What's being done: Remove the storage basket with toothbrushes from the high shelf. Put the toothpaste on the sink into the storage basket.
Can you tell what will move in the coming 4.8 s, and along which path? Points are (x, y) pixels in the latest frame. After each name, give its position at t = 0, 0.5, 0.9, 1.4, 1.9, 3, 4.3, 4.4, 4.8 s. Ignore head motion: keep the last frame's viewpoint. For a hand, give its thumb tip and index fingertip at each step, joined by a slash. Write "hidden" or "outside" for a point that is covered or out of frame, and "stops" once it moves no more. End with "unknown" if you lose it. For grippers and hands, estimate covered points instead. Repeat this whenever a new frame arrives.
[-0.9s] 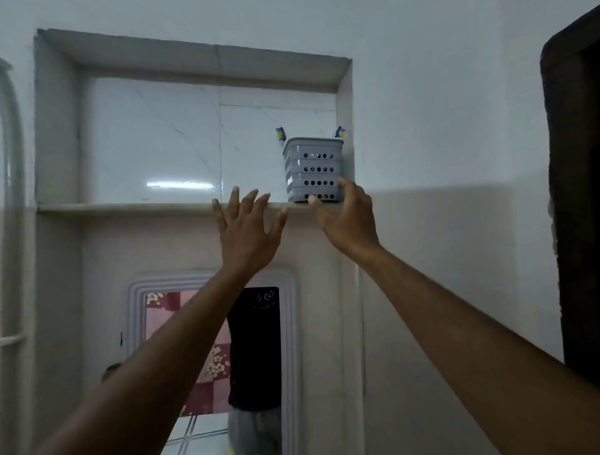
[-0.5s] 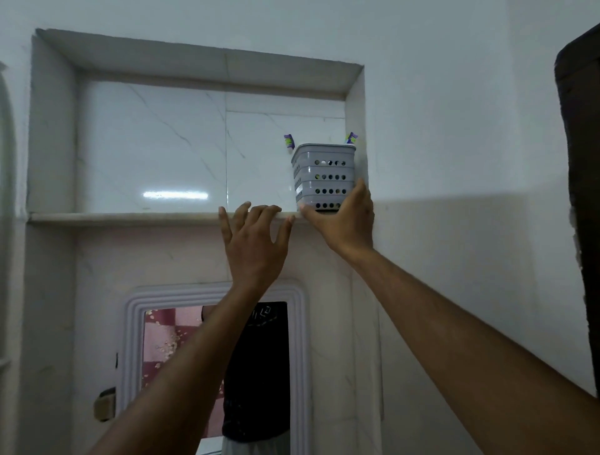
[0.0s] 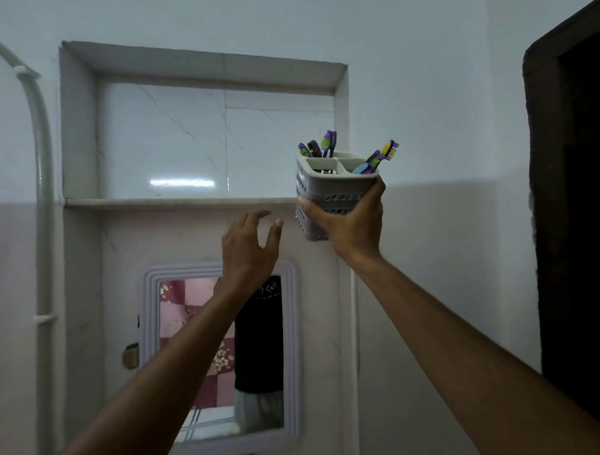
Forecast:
gray perforated toothbrush basket: (336, 195) (349, 417) outside outside outside outside outside stops
left hand: (279, 223)/(269, 214) (277, 419)/(263, 400) outside outside outside outside outside outside outside
right hand: (301, 201)/(364, 172) (309, 431)/(369, 373) outside outside outside outside outside outside outside

